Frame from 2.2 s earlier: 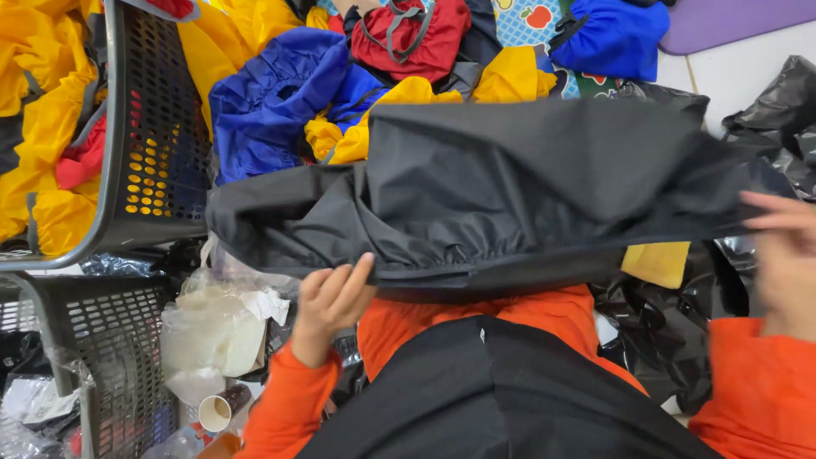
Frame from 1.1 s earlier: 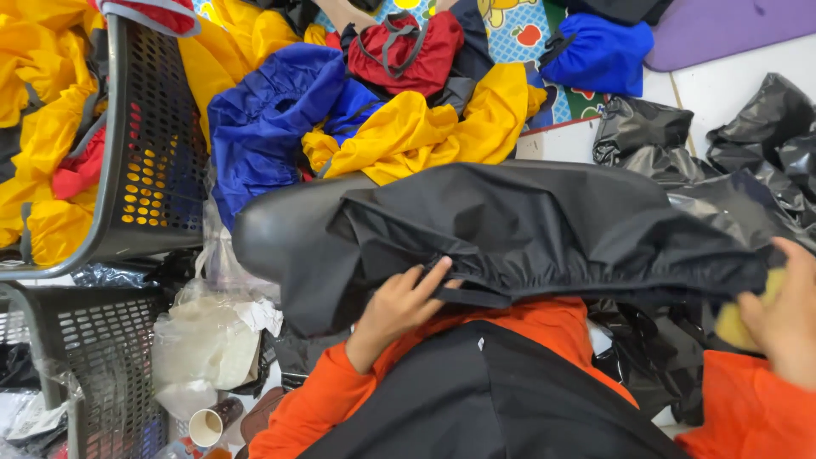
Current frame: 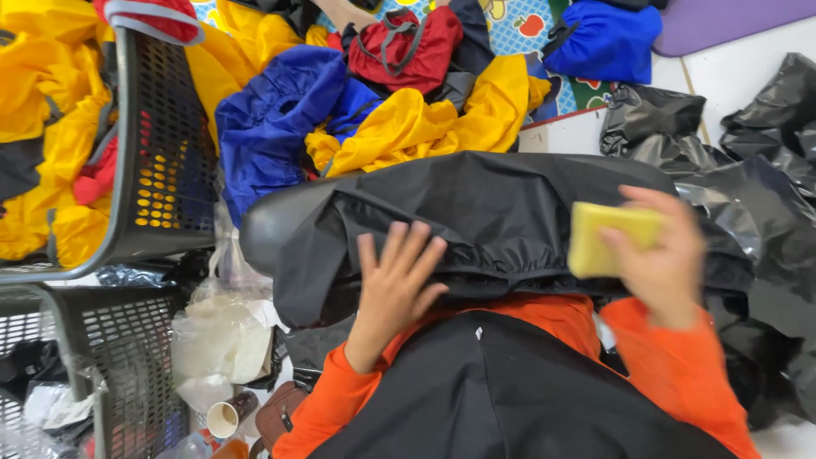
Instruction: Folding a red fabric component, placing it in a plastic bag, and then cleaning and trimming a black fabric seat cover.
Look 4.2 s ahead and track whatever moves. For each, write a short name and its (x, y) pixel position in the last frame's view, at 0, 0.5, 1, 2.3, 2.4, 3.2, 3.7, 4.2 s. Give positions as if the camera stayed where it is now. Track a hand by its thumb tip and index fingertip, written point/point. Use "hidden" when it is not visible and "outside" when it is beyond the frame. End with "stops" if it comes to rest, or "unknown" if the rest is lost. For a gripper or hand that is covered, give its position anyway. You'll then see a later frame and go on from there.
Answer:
black fabric seat cover: (504, 229) (493, 238) (500, 230) (488, 238) (485, 237) (495, 262) (484, 262) (491, 241)
yellow sponge: (612, 240) (585, 221) (503, 246) (562, 232) (578, 231) (640, 230) (617, 226) (686, 208)
yellow fabric cover: (433, 130) (433, 130) (430, 131) (440, 113) stops
left hand: (446, 286)/(441, 242) (302, 269)/(280, 241) (432, 184)/(444, 157) (421, 266)/(396, 209) (417, 273)/(394, 213) (476, 332)/(488, 276) (356, 241)/(314, 204) (351, 212)/(341, 214)
right hand: (610, 228)/(629, 192) (581, 206)/(597, 184) (509, 265)/(490, 217) (571, 254)/(574, 205) (579, 251)/(587, 208) (626, 242)/(641, 209) (611, 239)/(609, 208) (654, 220)/(672, 192)

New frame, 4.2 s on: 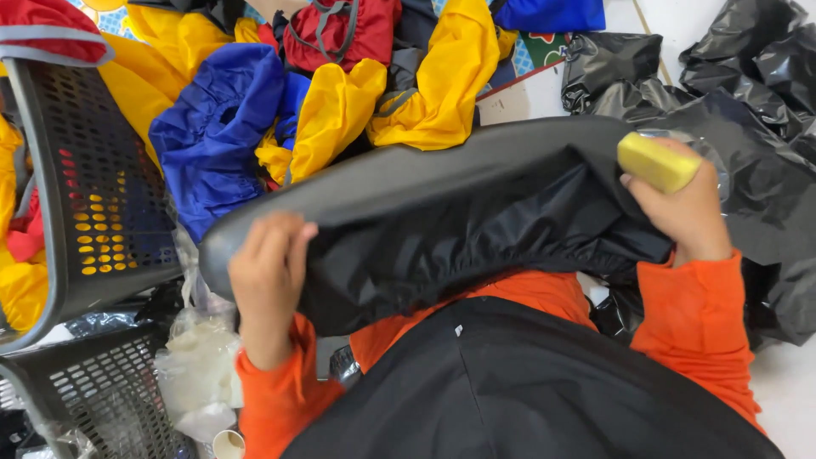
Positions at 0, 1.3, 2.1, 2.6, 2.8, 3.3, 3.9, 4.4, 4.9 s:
black fabric seat cover: (465, 229) (464, 192) (443, 198) (440, 192) (436, 184) (435, 207) (440, 208) (435, 207) (442, 208)
yellow sponge: (658, 162) (778, 171) (514, 205) (501, 207) (508, 190) (534, 188) (579, 142) (546, 199) (542, 234)
left hand: (310, 227)/(300, 230) (189, 313)/(196, 249) (494, 250)/(502, 204) (472, 228)/(484, 210) (472, 221)/(481, 210) (500, 286)/(501, 235) (500, 286)/(510, 246) (499, 280)/(518, 248) (490, 290)/(517, 249)
right hand: (628, 178)/(642, 146) (721, 209)/(800, 150) (524, 220)/(510, 174) (516, 217)/(502, 192) (511, 205)/(519, 180) (530, 195)/(547, 174) (571, 148)/(602, 119) (537, 209)/(556, 170) (535, 239)/(543, 201)

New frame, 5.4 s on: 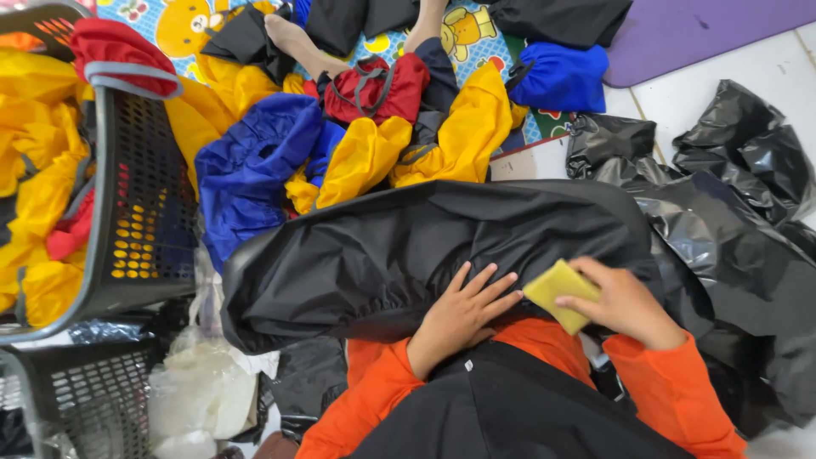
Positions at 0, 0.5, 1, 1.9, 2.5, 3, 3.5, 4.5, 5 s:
yellow sponge: (562, 295) (617, 218) (533, 165) (407, 256) (374, 210) (323, 218) (309, 249) (364, 201) (441, 173)
left hand: (492, 332)/(522, 294) (515, 340)/(515, 308) (464, 292)/(459, 291) (404, 279)/(364, 250) (404, 281)/(327, 274) (400, 283)/(321, 287) (330, 296)/(248, 260) (332, 295)/(264, 253) (408, 275)/(361, 236)
right hand: (560, 301)/(567, 274) (619, 225)/(652, 216) (532, 172)/(553, 159) (405, 265)/(397, 237) (381, 218)/(382, 200) (331, 224)/(336, 205) (316, 258)/(315, 230) (364, 210)/(376, 177) (436, 179)/(458, 161)

